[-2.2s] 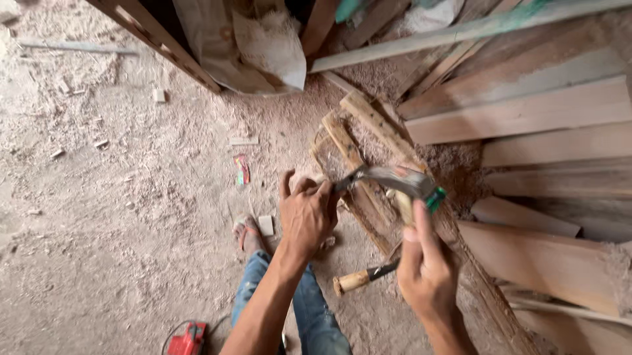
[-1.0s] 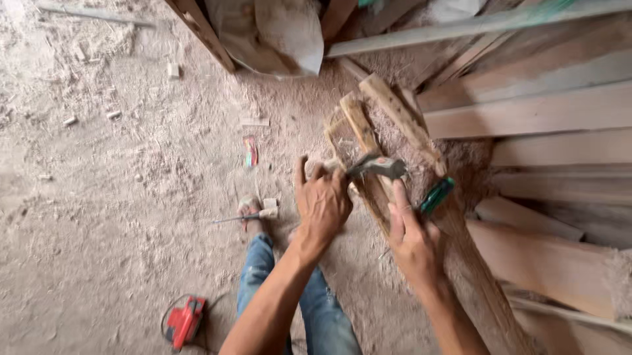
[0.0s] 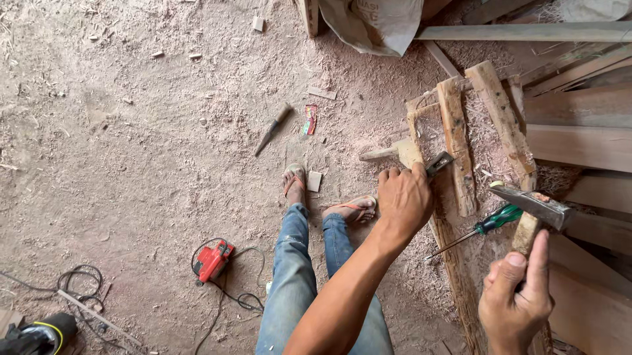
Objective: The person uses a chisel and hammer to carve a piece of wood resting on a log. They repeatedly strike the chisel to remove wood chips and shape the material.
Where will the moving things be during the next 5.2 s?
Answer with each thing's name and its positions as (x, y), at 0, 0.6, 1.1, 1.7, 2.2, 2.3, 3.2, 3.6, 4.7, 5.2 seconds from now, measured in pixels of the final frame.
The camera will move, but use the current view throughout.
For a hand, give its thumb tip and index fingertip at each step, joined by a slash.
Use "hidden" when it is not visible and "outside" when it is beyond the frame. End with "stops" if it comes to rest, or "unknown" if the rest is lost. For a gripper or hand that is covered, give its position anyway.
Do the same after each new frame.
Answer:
small wooden-handled hammer: (529, 223) (521, 216) (480, 171) (560, 241) (482, 175) (473, 169) (467, 175) (521, 197) (484, 181) (509, 208)
dark flat metal plane blade: (438, 164) (444, 158) (448, 152) (444, 155) (437, 157) (439, 153) (427, 158) (437, 153) (454, 154) (447, 156)
left hand: (418, 172)/(416, 181) (430, 163)/(418, 168) (434, 154)/(421, 157) (437, 158)/(422, 144) (423, 161)/(417, 154) (433, 160)/(423, 142) (407, 162)/(404, 161) (417, 152)/(410, 166) (427, 162)/(437, 141) (419, 165)/(420, 156)
right hand: (511, 257)/(538, 231) (504, 253)/(531, 227) (482, 211)/(499, 184) (505, 242)/(542, 213) (487, 221)/(502, 205) (470, 212)/(490, 181) (469, 213)/(488, 184) (502, 241)/(535, 217) (475, 225)/(495, 200) (496, 237)/(520, 217)

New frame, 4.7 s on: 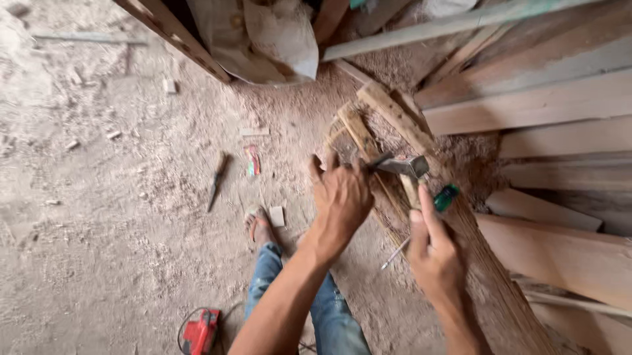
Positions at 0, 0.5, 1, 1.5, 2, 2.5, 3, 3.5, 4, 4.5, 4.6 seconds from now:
small wooden-handled hammer: (409, 179) (432, 200) (400, 175) (352, 196) (448, 194) (433, 203) (456, 258) hidden hidden hidden hidden
dark flat metal plane blade: (378, 162) (374, 165) (374, 163) (365, 168) (353, 182) (349, 194) (371, 228) (332, 331) outside outside outside
left hand: (358, 177)/(361, 155) (353, 182)/(352, 172) (354, 177)/(352, 169) (354, 191)/(351, 170) (349, 174)/(363, 197) (335, 174)/(365, 201) (362, 208)/(383, 235) (341, 317)/(344, 328) outside outside outside
right hand: (416, 221)/(423, 194) (433, 229)/(444, 204) (410, 212)/(418, 182) (379, 233)/(371, 206) (443, 231)/(461, 195) (433, 237)/(432, 208) (452, 280)/(465, 270) outside outside outside outside

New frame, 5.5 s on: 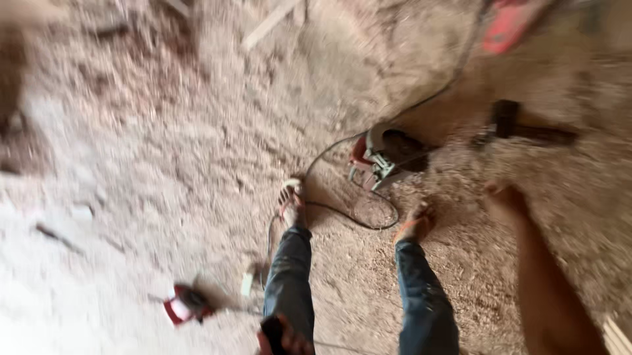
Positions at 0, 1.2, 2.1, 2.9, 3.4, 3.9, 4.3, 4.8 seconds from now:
dark flat metal plane blade: (274, 333) hidden outside outside outside outside stops
hatchet with dark steel head: (513, 122) hidden outside outside outside outside outside outside
left hand: (271, 291)/(294, 281) (130, 282)/(150, 269) outside outside outside outside outside outside
right hand: (470, 170)/(476, 171) (259, 266)/(273, 251) outside outside outside outside outside outside

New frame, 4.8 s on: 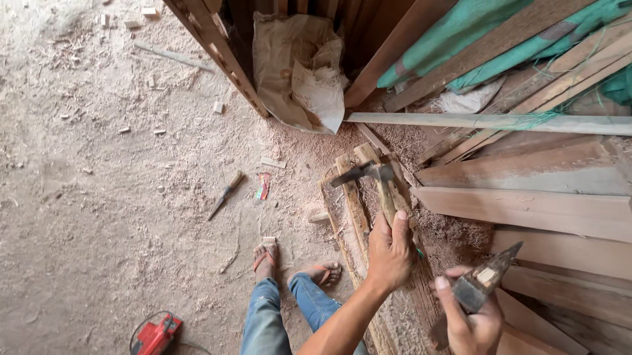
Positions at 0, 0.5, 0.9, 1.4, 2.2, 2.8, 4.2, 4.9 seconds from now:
small wooden-handled hammer: (384, 190) (321, 162) (332, 148) (342, 162) (359, 194) (382, 190) (349, 186) (374, 193)
dark flat metal plane blade: (348, 177) (348, 177) (348, 177) (364, 171) (373, 168) (359, 172) stops
hatchet with dark steel head: (481, 283) (462, 245) (420, 197) (394, 146) (394, 140) (396, 135) (504, 186) (524, 197)
left hand: (400, 213)/(404, 223) (343, 186)/(341, 196) (344, 166)/(337, 165) (351, 177)/(342, 161) (374, 213)/(377, 223) (392, 207)/(395, 223) (359, 202)/(371, 225) (383, 210)/(391, 229)
right hand: (443, 283)/(451, 274) (430, 260)/(435, 254) (393, 217)/(395, 213) (374, 175)/(380, 170) (369, 164)/(370, 156) (376, 160)/(376, 152) (456, 199)/(460, 202) (463, 206)/(471, 199)

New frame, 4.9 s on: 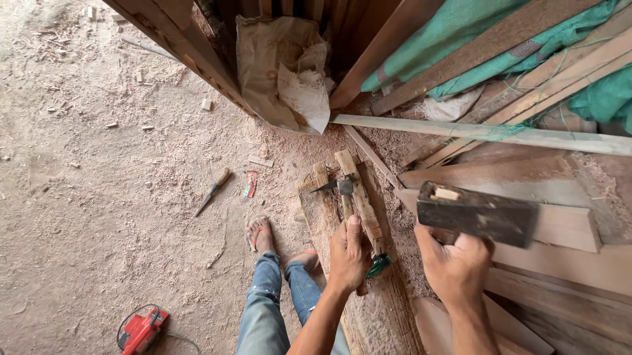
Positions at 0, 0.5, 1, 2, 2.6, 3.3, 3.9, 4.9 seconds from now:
small wooden-handled hammer: (347, 201) (349, 207) (352, 204) (354, 195) (356, 200) (327, 188) (345, 197) (347, 203)
hatchet with dark steel head: (476, 215) (366, 190) (367, 192) (379, 192) (372, 203) (424, 212) (488, 224) (376, 193)
left hand: (354, 218)/(361, 237) (354, 215)/(369, 237) (359, 212)/(368, 234) (362, 205)/(373, 211) (363, 209)/(370, 225) (331, 202)/(336, 231) (351, 213)/(357, 238) (355, 214)/(358, 235)
right hand: (421, 221)/(429, 215) (383, 198)/(384, 202) (375, 198)/(382, 201) (385, 193)/(392, 193) (383, 195)/(386, 190) (390, 224)/(394, 227) (422, 226)/(427, 221) (377, 202)/(384, 209)

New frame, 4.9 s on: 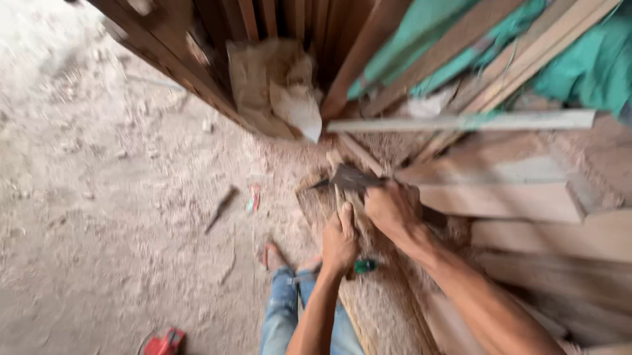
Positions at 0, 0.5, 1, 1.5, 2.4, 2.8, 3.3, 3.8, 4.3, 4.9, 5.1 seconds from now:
small wooden-handled hammer: (340, 197) (343, 195) (293, 196) (265, 212) (294, 245) (301, 255) (310, 272) (295, 263) (301, 260) (287, 266) (286, 266)
dark flat metal plane blade: (320, 183) (320, 183) (314, 177) (303, 192) (327, 222) (328, 240) (332, 261) (344, 253) (349, 253) (363, 246) (364, 240)
hatchet with dark steel head: (357, 179) (411, 278) (383, 298) stops
left hand: (347, 206)/(353, 226) (349, 209)/(355, 226) (289, 206)/(299, 229) (254, 224)/(260, 245) (280, 250)/(298, 273) (291, 260)/(302, 288) (304, 278)/(316, 304) (297, 275)/(305, 293) (318, 274)/(315, 284) (304, 277)/(304, 286) (303, 277)/(302, 286)
right hand: (365, 192)/(373, 198) (394, 304)/(401, 295) (358, 250)/(360, 258) (329, 235)/(328, 238) (322, 234)/(326, 228) (332, 257)/(332, 250) (330, 276)/(332, 264) (346, 266)/(348, 255) (348, 267)/(356, 251) (358, 254)/(362, 251) (361, 248)/(367, 252)

